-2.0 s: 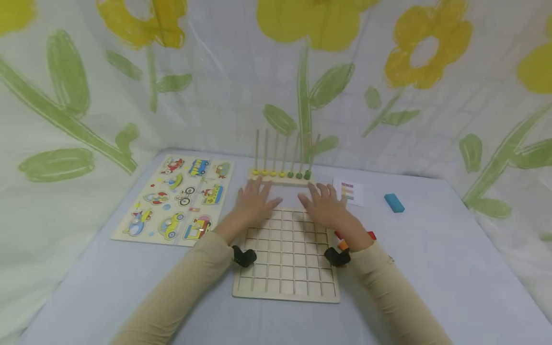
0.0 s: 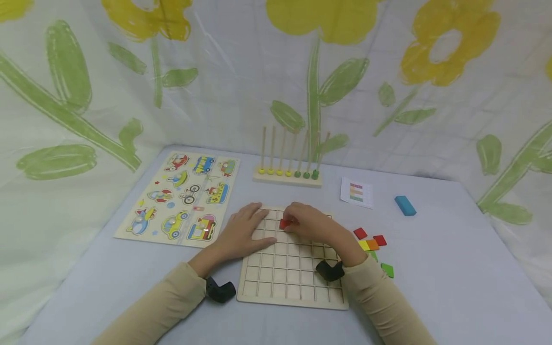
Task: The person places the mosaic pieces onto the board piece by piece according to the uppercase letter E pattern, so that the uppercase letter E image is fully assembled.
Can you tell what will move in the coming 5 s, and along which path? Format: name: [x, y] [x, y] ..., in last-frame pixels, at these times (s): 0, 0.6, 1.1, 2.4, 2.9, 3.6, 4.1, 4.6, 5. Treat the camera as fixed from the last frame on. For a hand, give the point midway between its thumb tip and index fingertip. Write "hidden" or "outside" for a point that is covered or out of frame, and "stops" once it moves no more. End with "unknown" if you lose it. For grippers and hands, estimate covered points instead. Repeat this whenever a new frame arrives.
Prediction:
red square mosaic tile: [361, 233] [361, 233] hidden [349, 227] [314, 223] [294, 225] stops
right hand: [281, 227] [279, 227] [299, 219] [346, 230] [311, 227] [292, 228] [291, 229] [319, 223] [360, 235]

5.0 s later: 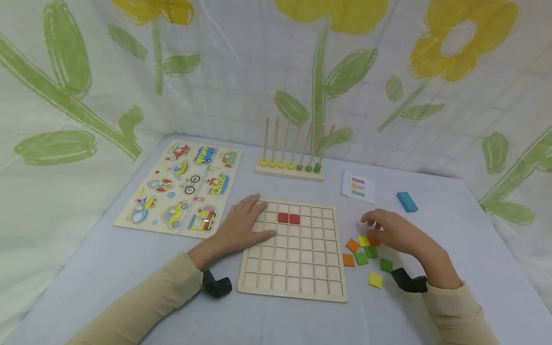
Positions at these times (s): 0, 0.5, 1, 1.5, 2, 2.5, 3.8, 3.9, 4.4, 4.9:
red square mosaic tile: [381, 236] [381, 236] [381, 234] [380, 234] [363, 219] [313, 220] [306, 220] stops
right hand: [361, 230] [373, 239] [375, 236] [375, 238] [359, 224] [310, 224] [321, 223] [333, 226] [373, 243] [369, 241]

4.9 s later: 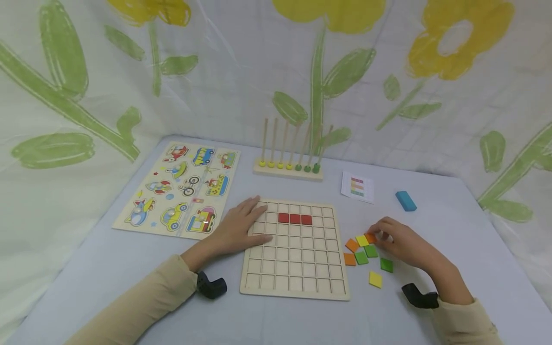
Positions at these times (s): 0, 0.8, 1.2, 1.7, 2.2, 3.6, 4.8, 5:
orange square mosaic tile: [371, 238] [340, 226] [297, 226] [285, 229] stops
green square mosaic tile: [371, 251] [371, 251] hidden hidden hidden [371, 250] [358, 241] [333, 237]
right hand: [369, 240] [339, 232] [294, 231] [282, 233] [281, 233] [368, 251] [355, 247] [332, 243]

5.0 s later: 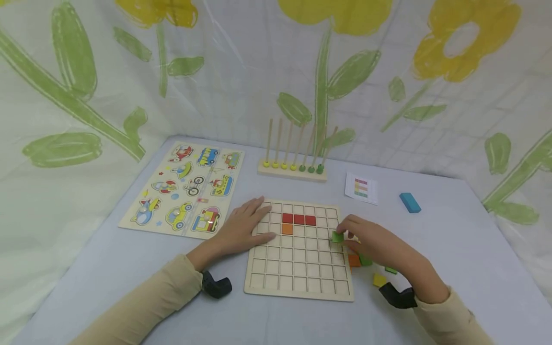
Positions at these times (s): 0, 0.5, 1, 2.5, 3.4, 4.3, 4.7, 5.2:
green square mosaic tile: [337, 238] [297, 240] [287, 241] stops
green square mosaic tile: [391, 270] [391, 270] [391, 270] hidden [387, 260] [341, 241] [306, 243] [300, 242]
right hand: [336, 243] [295, 245] [285, 246] [330, 242] [383, 265] [339, 248] [304, 248] [297, 247]

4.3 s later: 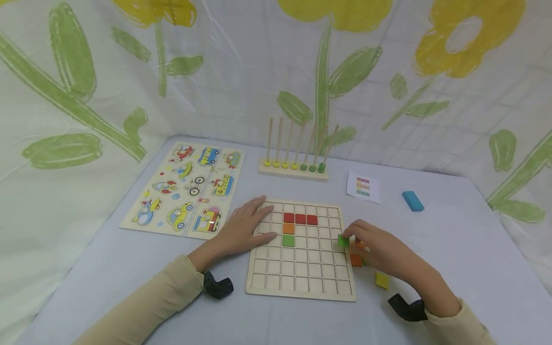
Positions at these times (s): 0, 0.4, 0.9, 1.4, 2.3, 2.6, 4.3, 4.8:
green square mosaic tile: [343, 241] [307, 243] [301, 242] stops
yellow square mosaic tile: [368, 240] [368, 240] [368, 240] [368, 240] [367, 240] [368, 240] [315, 244] [314, 242]
right hand: [341, 247] [306, 248] [299, 246] [298, 246] [362, 244] [363, 245] [312, 246] [310, 246]

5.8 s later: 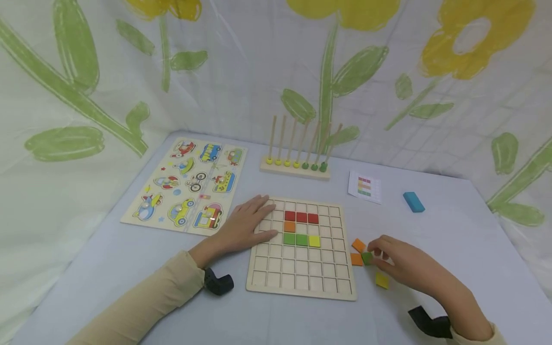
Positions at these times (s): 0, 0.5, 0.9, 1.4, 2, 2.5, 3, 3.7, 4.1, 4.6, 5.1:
yellow square mosaic tile: [382, 280] [380, 277] [378, 274] [333, 257] [295, 252] [289, 252] stops
orange square mosaic tile: [359, 245] [359, 245] [359, 245] [359, 245] [359, 245] [359, 245] [359, 245] [359, 245] [357, 242] [357, 241] [327, 249]
right hand: [365, 261] [376, 282] [373, 278] [331, 262] [293, 257] [287, 257] [287, 257] [349, 242] [354, 246] [352, 245] [324, 257]

